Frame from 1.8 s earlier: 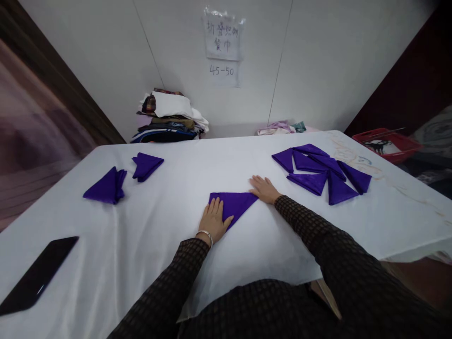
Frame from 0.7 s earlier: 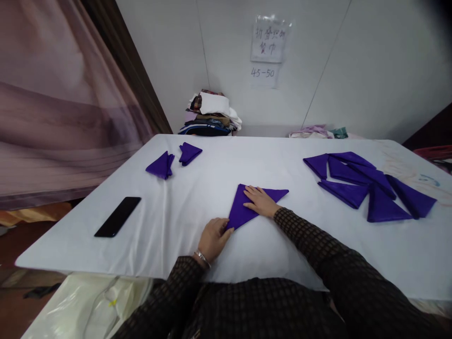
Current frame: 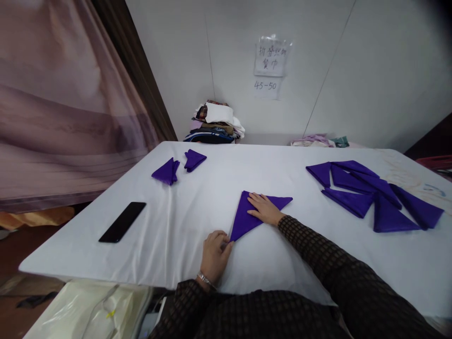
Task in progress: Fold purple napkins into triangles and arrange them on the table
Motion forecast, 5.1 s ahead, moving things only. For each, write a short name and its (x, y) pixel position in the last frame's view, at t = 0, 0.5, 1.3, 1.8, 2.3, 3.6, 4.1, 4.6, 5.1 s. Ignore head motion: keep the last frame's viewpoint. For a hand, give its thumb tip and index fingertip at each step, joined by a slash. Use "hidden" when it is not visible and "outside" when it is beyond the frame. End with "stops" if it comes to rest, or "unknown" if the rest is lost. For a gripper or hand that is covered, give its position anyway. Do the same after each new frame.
purple napkin: (251, 212) (251, 212) (251, 212) (251, 212) (251, 212) (255, 206) (258, 210) (261, 216) (265, 209)
left hand: (230, 242)/(230, 244) (230, 243)/(231, 246) (235, 218)/(238, 214) (254, 206)/(248, 195) (254, 206)/(246, 194) (252, 204)/(246, 195) (236, 207)/(245, 201) (237, 216)/(245, 209) (241, 211)/(242, 207)
right hand: (248, 213)/(246, 199) (248, 213)/(246, 199) (247, 213)/(246, 198) (250, 211)/(247, 196) (296, 201)/(290, 193) (259, 226)/(252, 215) (265, 225)/(257, 222) (268, 248)/(255, 240) (273, 209)/(271, 211)

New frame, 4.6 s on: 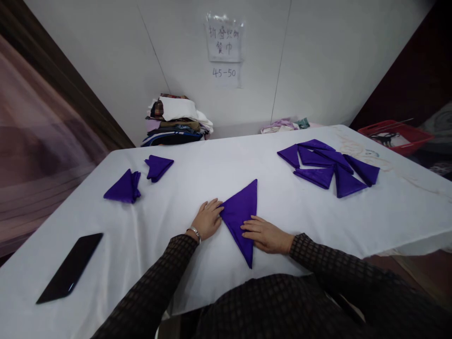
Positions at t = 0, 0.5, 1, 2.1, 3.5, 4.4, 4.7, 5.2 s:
purple napkin: (242, 213) (245, 205) (246, 204) (244, 201) (243, 198) (247, 208) stops
left hand: (219, 218)/(226, 209) (222, 212)/(223, 208) (221, 209)/(223, 210) (223, 206)/(224, 211) (220, 207)/(220, 210) (250, 211)/(246, 197) stops
right hand: (254, 242)/(241, 239) (253, 203)/(251, 204) (252, 191)/(251, 193) (256, 185)/(254, 181) (255, 185)/(254, 177) (256, 182)/(252, 175) (229, 203)/(226, 191) (238, 198)/(241, 187)

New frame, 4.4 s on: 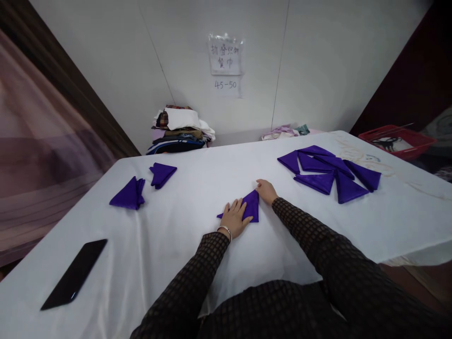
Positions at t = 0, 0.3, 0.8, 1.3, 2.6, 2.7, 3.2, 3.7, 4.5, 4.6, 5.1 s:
left hand: (251, 217)/(247, 203) (249, 217)/(250, 203) (250, 218)/(247, 202) (249, 216)/(247, 203) (223, 219)/(222, 221) (224, 220)/(223, 222) (219, 217)/(221, 221) (250, 220)/(245, 204) (251, 212)/(247, 202) stops
right hand: (257, 188)/(253, 181) (230, 209)/(227, 198) (238, 204)/(242, 193) (242, 200)/(246, 191) (243, 203)/(247, 192) (243, 203)/(247, 192) (244, 202)/(246, 192) (245, 202)/(246, 192) (248, 198)/(253, 188) (249, 198)/(254, 188) (254, 196)/(259, 186)

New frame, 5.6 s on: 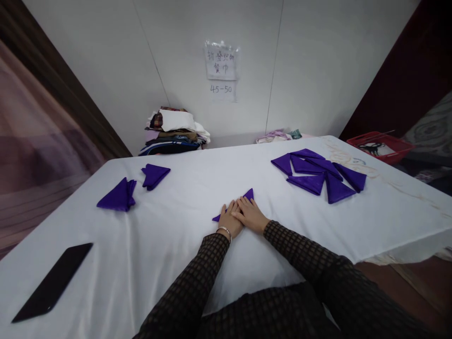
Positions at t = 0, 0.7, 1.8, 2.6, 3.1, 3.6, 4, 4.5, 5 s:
purple napkin: (245, 201) (245, 201) (245, 201) (245, 201) (245, 201) (245, 201) (245, 201) (245, 201) (249, 219)
left hand: (243, 216)/(244, 203) (241, 213)/(241, 203) (233, 219)/(228, 206) (242, 216)/(235, 202) (227, 222)/(221, 208) (221, 215)/(214, 205) (242, 217)/(236, 204) (238, 211)/(238, 205) (242, 214)/(239, 213)
right hand: (232, 213)/(235, 200) (243, 199)/(246, 189) (240, 202)/(241, 191) (240, 203)/(241, 191) (240, 202)/(241, 190) (241, 204)/(242, 192) (242, 205)/(242, 193) (247, 199)/(248, 189) (248, 203)/(247, 192)

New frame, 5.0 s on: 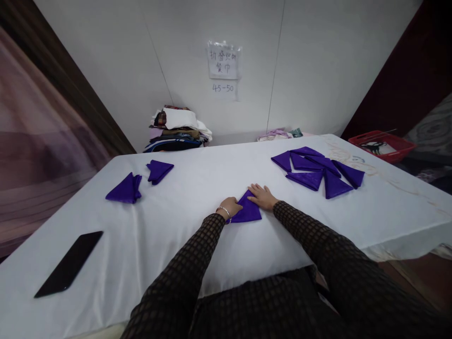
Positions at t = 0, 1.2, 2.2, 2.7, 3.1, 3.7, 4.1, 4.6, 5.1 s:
left hand: (241, 207)/(239, 206) (248, 212)/(245, 214) (247, 210)/(247, 198) stops
right hand: (248, 197)/(247, 188) (256, 209)/(255, 200) (245, 227)/(243, 206) (251, 227)/(252, 207) (253, 222)/(255, 204) (252, 258)/(249, 228) (256, 273)/(252, 239) (255, 258)/(249, 224) (248, 259)/(247, 229)

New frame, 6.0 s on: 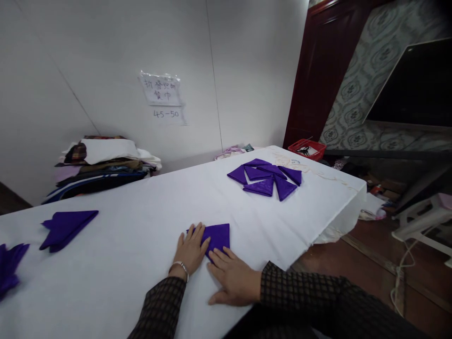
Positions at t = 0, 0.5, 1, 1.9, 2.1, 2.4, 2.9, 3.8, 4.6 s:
purple napkin: (216, 238) (216, 241) (210, 239) (207, 242) stops
left hand: (206, 240)/(205, 226) (205, 232)/(207, 228) (189, 240)/(189, 242) (189, 243)/(188, 246) (189, 243)/(188, 246) (188, 244)/(187, 248) (224, 243)/(221, 228) (176, 249)/(180, 246) (174, 260)/(180, 258)
right hand: (208, 309)/(207, 265) (218, 319)/(210, 277) (237, 261)/(222, 258) (205, 269)/(204, 240) (218, 267)/(215, 239) unknown

